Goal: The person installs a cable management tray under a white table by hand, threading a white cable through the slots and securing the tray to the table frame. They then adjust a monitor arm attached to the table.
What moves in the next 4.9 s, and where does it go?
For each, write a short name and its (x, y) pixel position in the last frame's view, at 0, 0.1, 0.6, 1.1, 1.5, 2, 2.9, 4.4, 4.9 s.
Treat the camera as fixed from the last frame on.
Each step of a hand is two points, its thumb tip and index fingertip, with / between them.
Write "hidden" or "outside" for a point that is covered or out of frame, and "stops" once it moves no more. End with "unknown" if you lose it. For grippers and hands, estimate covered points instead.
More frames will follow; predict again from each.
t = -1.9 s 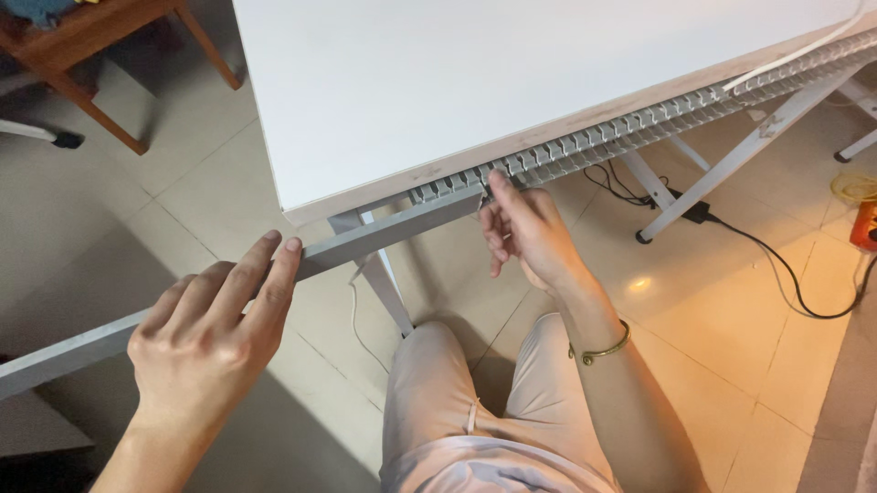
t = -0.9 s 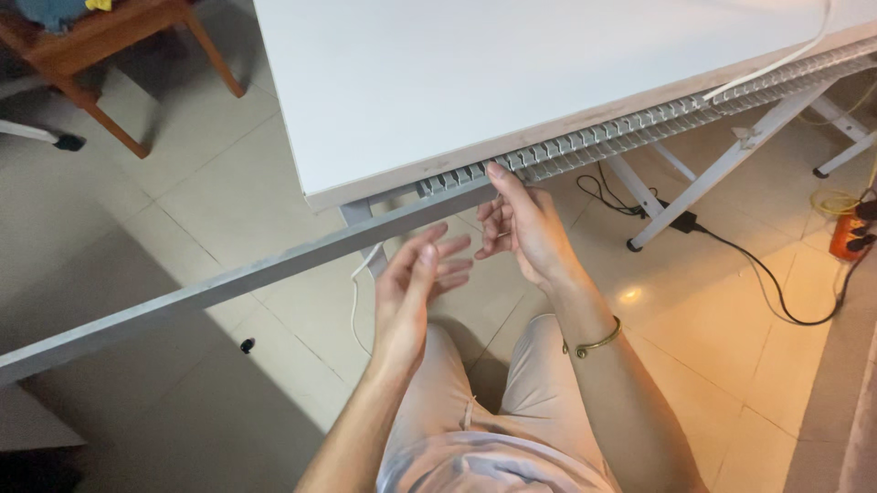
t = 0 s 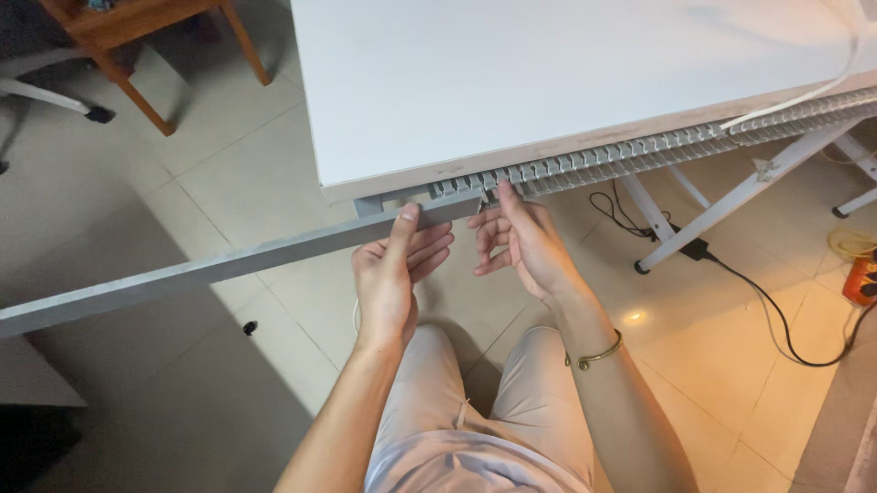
long gray cable tray cover: (219, 268) (215, 270) (202, 278) (200, 271) (203, 256) (210, 254) (222, 252) (240, 257) (247, 256)
left hand: (407, 210)/(436, 229) (393, 216)/(424, 233) (362, 224)/(393, 237) (364, 220)/(396, 234) (367, 218)/(400, 236) (368, 214)/(400, 232) (382, 213)/(416, 237) (403, 215)/(433, 238) (404, 216)/(433, 235)
right hand: (510, 184)/(475, 225) (505, 190)/(465, 227) (490, 199)/(458, 224) (463, 193)/(452, 217) (451, 203)/(447, 223) (468, 199)/(456, 226) (477, 196)/(463, 229) (498, 196)/(486, 240) (492, 200)/(481, 232)

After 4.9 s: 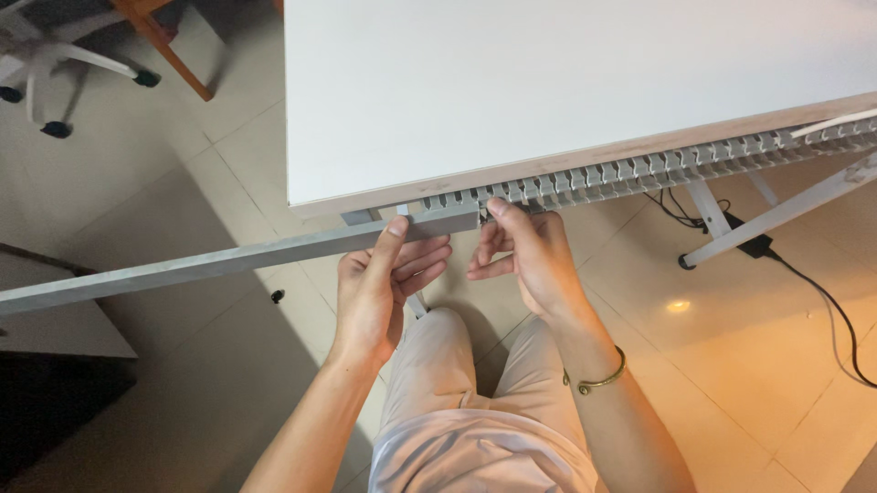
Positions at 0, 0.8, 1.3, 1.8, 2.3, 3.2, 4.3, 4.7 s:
long gray cable tray cover: (226, 262) (237, 258) (240, 255) (253, 264) (271, 257) (285, 260) (304, 260) (320, 256)
left hand: (397, 221)/(431, 240) (403, 220)/(439, 243) (412, 220)/(444, 241) (429, 223)/(460, 240) (442, 222)/(467, 234) (459, 219)/(485, 229) (486, 215)/(512, 225) (505, 212)/(527, 218)
right hand: (499, 205)/(486, 238) (512, 202)/(493, 246) (514, 201)/(499, 243) (528, 203)/(513, 247) (545, 200)/(529, 244) (557, 198)/(551, 249) (582, 189)/(576, 244) (598, 189)/(589, 243)

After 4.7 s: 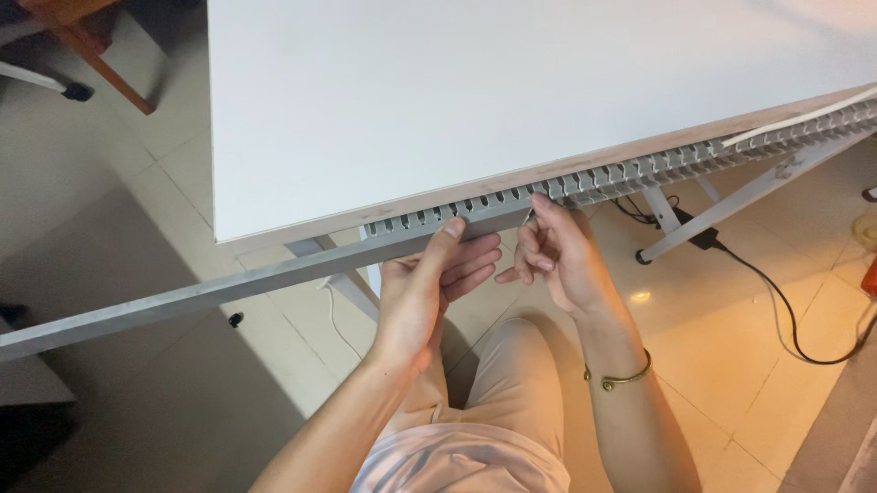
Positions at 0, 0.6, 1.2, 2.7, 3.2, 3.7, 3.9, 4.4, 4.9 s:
long gray cable tray cover: (258, 281) (284, 275) (315, 266) (418, 249) (428, 246) (455, 243) (470, 242) (540, 229) (581, 217)
left hand: (451, 225)/(476, 228) (476, 218)/(499, 223) (510, 210)/(530, 216) (620, 190)/(631, 193) (630, 188)/(642, 192) (668, 178)/(674, 183) (683, 179)/(691, 183) (752, 168)/(749, 171) (799, 151)/(794, 153)
right hand: (544, 197)/(540, 249) (565, 192)/(562, 243) (591, 184)/(589, 233) (686, 168)/(679, 210) (698, 165)/(692, 214) (727, 160)/(718, 208) (742, 157)/(733, 206) (803, 152)/(776, 193) (836, 139)/(812, 189)

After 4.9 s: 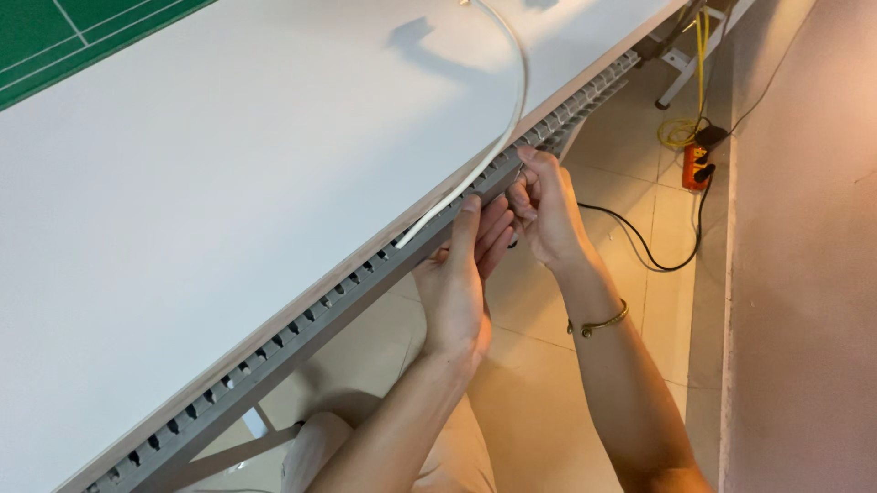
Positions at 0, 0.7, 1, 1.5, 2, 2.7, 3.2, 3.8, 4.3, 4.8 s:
long gray cable tray cover: (315, 336) (366, 277) (373, 270) (384, 263) (391, 257) (376, 269) (437, 231) (374, 240) (388, 245) (388, 245)
white network cable: (452, 196) (452, 196) (452, 196) (452, 196) (452, 196) (452, 196) (452, 196) (452, 196) (413, 200) (428, 192)
left hand: (470, 204)/(481, 195) (545, 129)/(558, 131) (565, 110)/(568, 108) (571, 105)/(573, 102) (579, 100)/(578, 98) (568, 102)/(564, 101) (529, 214)/(510, 200) (158, 447)/(208, 408) outside (95, 486)/(94, 479)
right hand: (529, 150)/(534, 200) (597, 85)/(592, 140) (614, 69)/(597, 121) (617, 68)/(604, 109) (629, 64)/(613, 111) (611, 63)/(589, 104) (592, 152)/(552, 175) (356, 251)/(359, 242) (401, 204)/(414, 210) (457, 159)/(455, 169)

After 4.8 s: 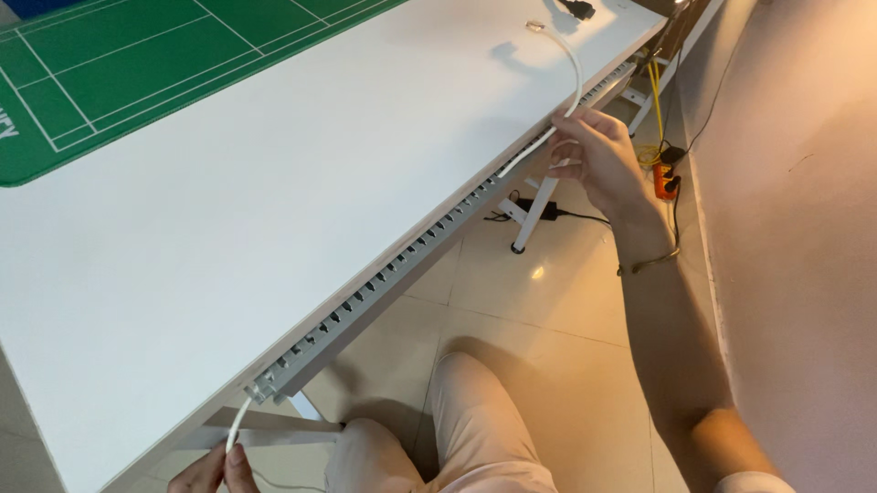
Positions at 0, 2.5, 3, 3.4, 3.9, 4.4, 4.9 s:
white network cable: (532, 148) (555, 140) (551, 140) (549, 144) (536, 142) (506, 177) (530, 177)
right hand: (558, 118)/(555, 127) (636, 62)/(625, 81) (631, 79)/(631, 70) (609, 88)/(620, 89) (577, 115)/(582, 117) (554, 147)/(554, 145) (401, 452)/(395, 429)

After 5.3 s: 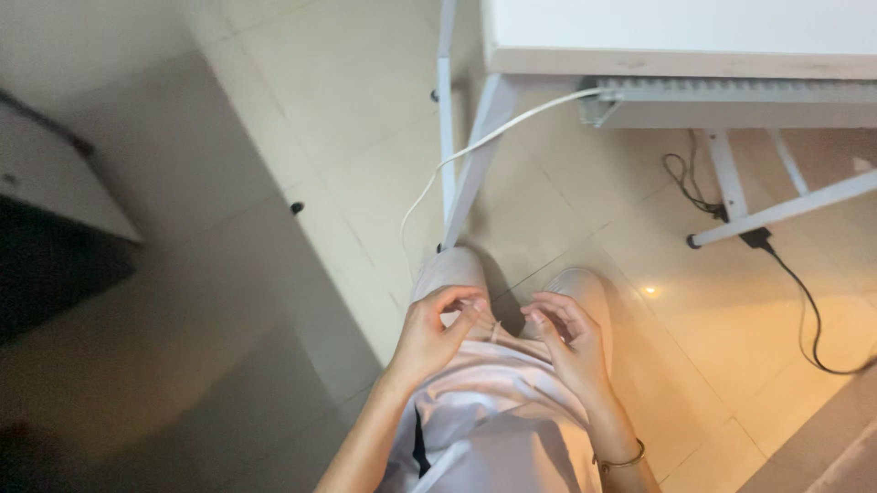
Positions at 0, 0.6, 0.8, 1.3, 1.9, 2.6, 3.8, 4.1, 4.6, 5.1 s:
left hand: (479, 306)/(479, 292) (567, 357)/(602, 310) (633, 385)/(656, 336) (601, 308)/(619, 304) (655, 336)/(662, 294) (613, 343)/(636, 300) outside outside outside outside
right hand: (534, 317)/(534, 297) (621, 343)/(616, 302) (670, 357)/(630, 312) (646, 338)/(658, 299) (762, 393)/(764, 337) (644, 351)/(659, 305) outside outside outside outside

